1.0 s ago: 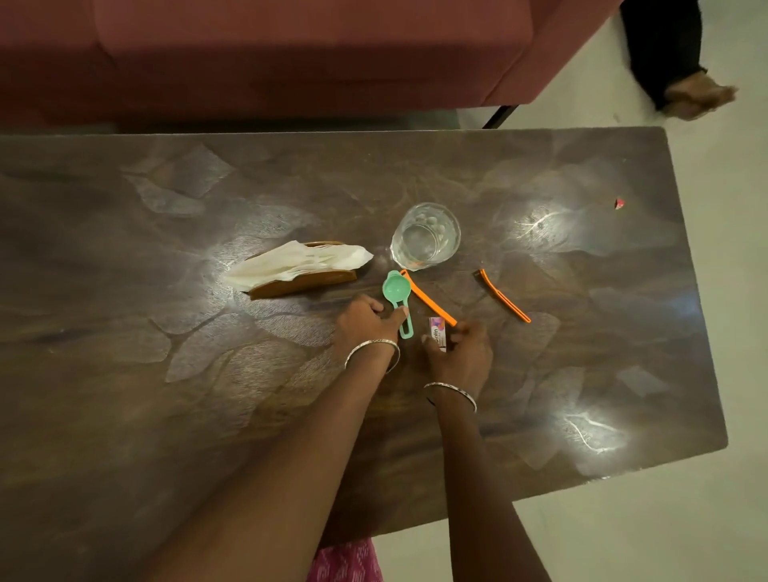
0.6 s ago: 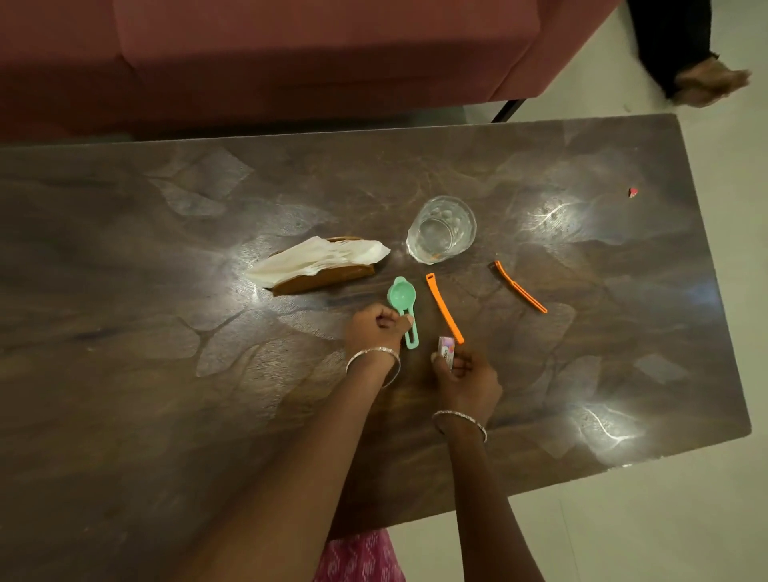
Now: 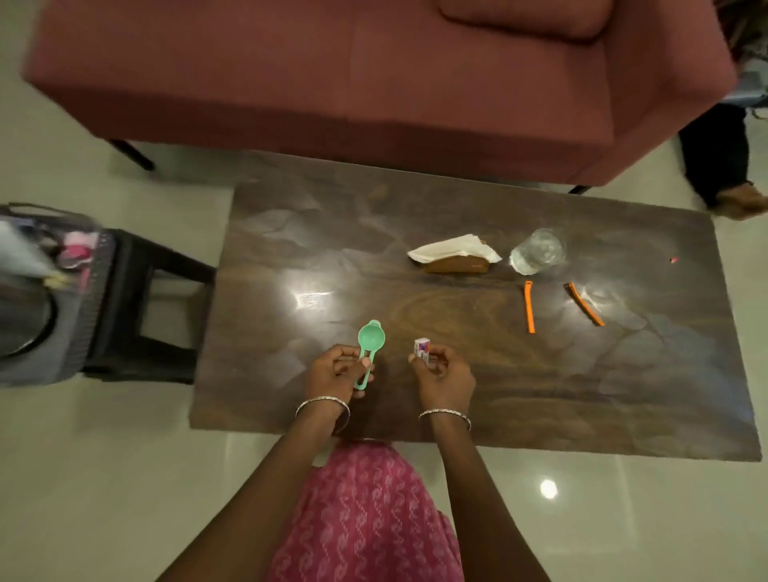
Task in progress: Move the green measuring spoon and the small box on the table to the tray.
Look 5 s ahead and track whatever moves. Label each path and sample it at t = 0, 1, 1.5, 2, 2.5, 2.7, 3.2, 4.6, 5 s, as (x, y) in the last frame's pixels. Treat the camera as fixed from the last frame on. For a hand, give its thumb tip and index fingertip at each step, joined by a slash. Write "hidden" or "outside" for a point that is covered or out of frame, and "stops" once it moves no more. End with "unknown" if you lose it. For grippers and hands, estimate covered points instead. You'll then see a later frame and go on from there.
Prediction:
green measuring spoon: (368, 350) outside (2, 348) (33, 333) (41, 321) (42, 318) (29, 331) (70, 310) (68, 314)
small pink and white box: (422, 349) outside (19, 316) (54, 315) (52, 309) (52, 309) (69, 318) (87, 316) (87, 316)
left hand: (368, 363)/(363, 358) outside outside (15, 366)/(21, 351) (24, 357)/(30, 336) (28, 353)/(31, 333) (13, 360)/(13, 344) (68, 336)/(61, 331) unknown
right hand: (412, 357)/(423, 351) outside (17, 314)/(50, 304) (65, 305)/(83, 299) (67, 295)/(71, 298) (67, 301)/(70, 298) (80, 307)/(85, 308) (101, 312)/(91, 309) (106, 323)/(94, 321)

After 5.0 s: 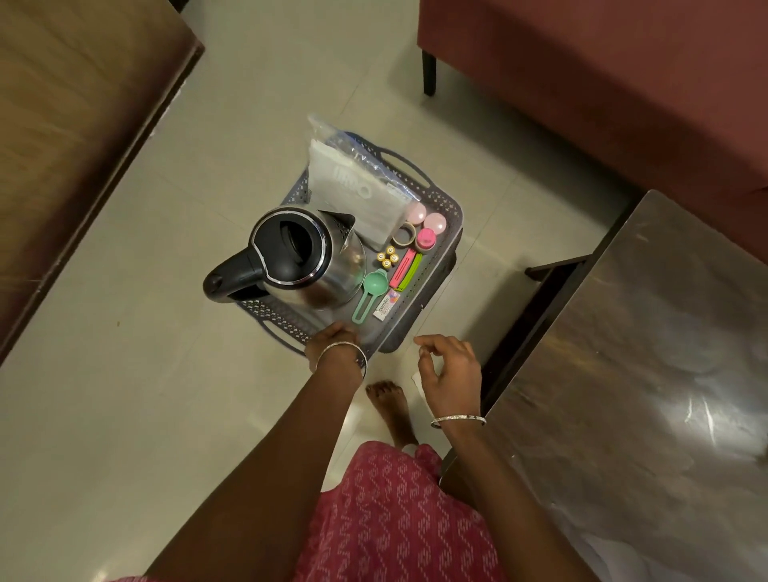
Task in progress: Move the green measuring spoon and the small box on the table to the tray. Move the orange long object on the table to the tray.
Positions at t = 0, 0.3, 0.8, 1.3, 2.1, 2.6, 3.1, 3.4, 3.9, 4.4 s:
right hand: (428, 352)/(415, 342) (450, 400)/(437, 387) outside outside outside outside outside outside outside outside

